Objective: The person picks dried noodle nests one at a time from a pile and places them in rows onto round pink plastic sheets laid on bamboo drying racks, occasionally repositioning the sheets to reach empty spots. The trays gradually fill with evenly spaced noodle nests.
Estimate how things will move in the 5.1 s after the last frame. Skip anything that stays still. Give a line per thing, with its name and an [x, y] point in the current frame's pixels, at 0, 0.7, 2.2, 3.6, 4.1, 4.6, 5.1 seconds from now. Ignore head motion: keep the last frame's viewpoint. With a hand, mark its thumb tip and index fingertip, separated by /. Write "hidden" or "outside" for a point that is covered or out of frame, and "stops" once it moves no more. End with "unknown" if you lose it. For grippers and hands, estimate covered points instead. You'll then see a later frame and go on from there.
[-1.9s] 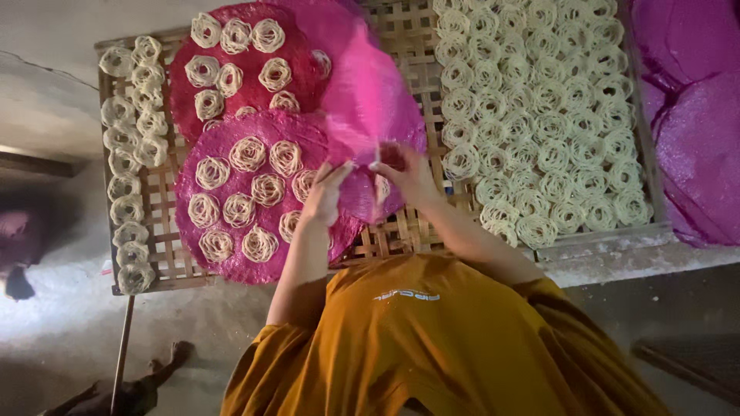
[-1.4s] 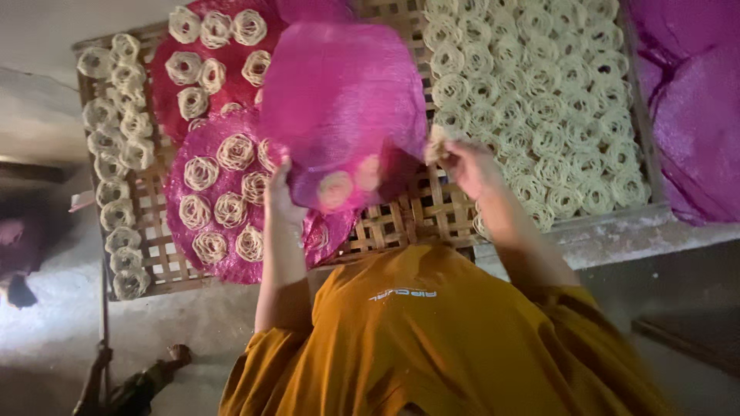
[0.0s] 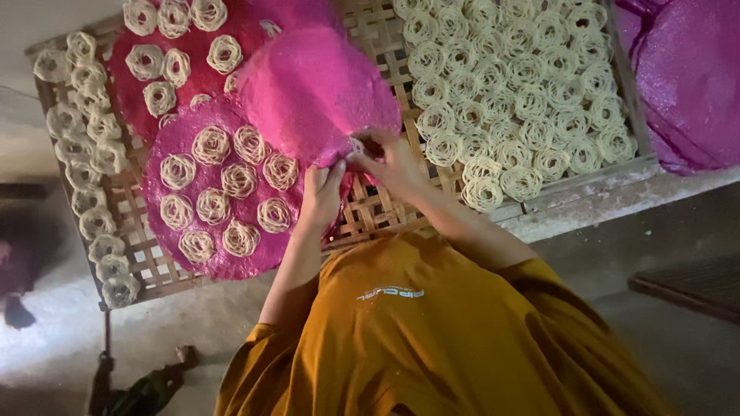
round pink plastic sheet: [318, 98] [300, 121] [351, 122] [330, 119] [485, 87] [700, 70] [663, 97]
pale noodle nest: [360, 147] [457, 142] hidden [450, 200] stops
pale noodle nest: hidden [329, 159] [402, 149] [445, 172] stops
left hand: [339, 166]/[347, 170] [276, 189]/[267, 179] [364, 176]/[368, 168] [317, 168]/[315, 168] [465, 194]/[464, 143] [365, 187]/[357, 158] [296, 188]/[273, 165]
right hand: [355, 158]/[354, 138] [471, 138]/[462, 136] [397, 157]/[389, 154] [448, 194]/[468, 162] [579, 55]/[582, 52] [734, 121]/[723, 124] [516, 82]/[522, 69]

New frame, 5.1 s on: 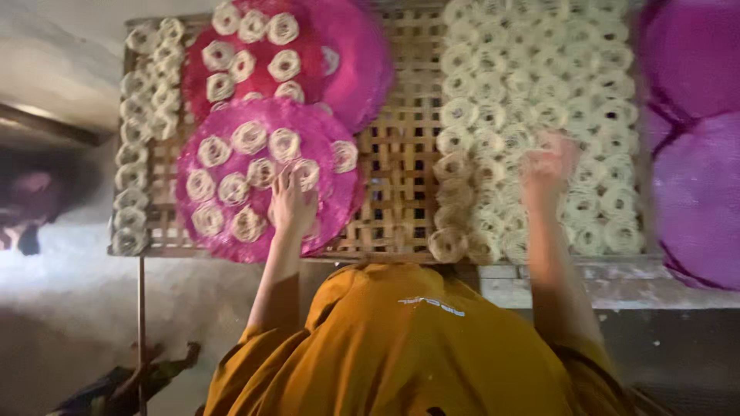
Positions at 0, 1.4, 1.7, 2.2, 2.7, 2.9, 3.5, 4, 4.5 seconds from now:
stack of round pink sheets with noodle nests: [266, 179] [308, 143] stops
pale noodle nest: [284, 144] [284, 144] [333, 105] [410, 58] [431, 19] [433, 22] [435, 16] stops
pale noodle nest: [249, 138] [249, 138] [249, 138] [249, 138] [300, 122] [301, 124] [363, 93] [430, 50] [436, 51]
pale noodle nest: [304, 174] [304, 174] [304, 174] [304, 174] [304, 174] [304, 174] [304, 174] [354, 138] [359, 148]
left hand: [315, 196]/[300, 170] [335, 121]/[328, 105] [342, 125]/[338, 119] [334, 128]/[330, 111] [291, 138]/[285, 132] [293, 130]/[285, 132] [371, 117]/[360, 102] [364, 151]/[361, 134] [355, 160]/[348, 149]
right hand: [544, 153]/[552, 143] [400, 110]/[408, 97] [378, 138]/[379, 134] [424, 75]/[421, 80] [445, 32]/[449, 13] [448, 38]/[458, 10] [377, 101]/[370, 107] [445, 47]/[440, 54] [449, 67]/[460, 40]

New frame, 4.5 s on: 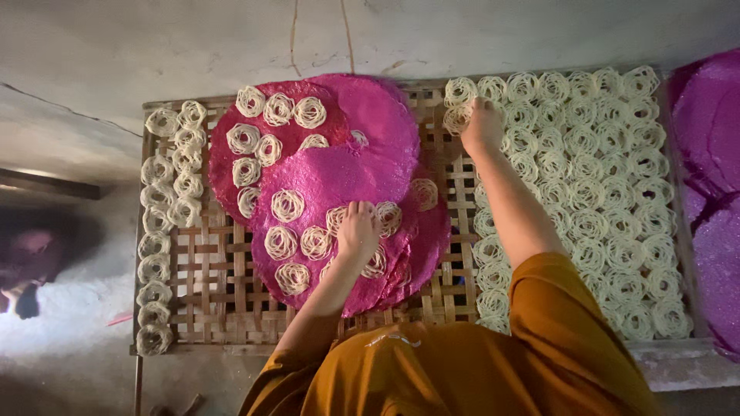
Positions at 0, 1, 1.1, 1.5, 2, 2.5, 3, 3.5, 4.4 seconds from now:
pale noodle nest: [385, 218] [457, 151] [453, 143] [461, 140] stops
pale noodle nest: [339, 221] [339, 221] [345, 220] [345, 218] [347, 217] [424, 210] [462, 167] stops
pale noodle nest: [316, 242] [316, 242] [316, 242] [316, 242] [316, 242] [316, 242] [324, 234] [322, 234] [423, 217]
left hand: [375, 219]/[366, 206] [365, 208]/[361, 199] [347, 212]/[336, 201] [336, 217]/[326, 209] [341, 209]/[338, 206] [401, 230]/[401, 206] [334, 230]/[318, 210] [316, 226]/[309, 215] [400, 249]/[400, 228]
right hand: [466, 123]/[477, 98] [467, 129]/[461, 133] [462, 125]/[459, 124] [467, 137]/[478, 120] [435, 172]/[437, 162] [435, 201]/[431, 200] [469, 158]/[474, 146] [470, 165]/[483, 149] [463, 192]/[454, 186]

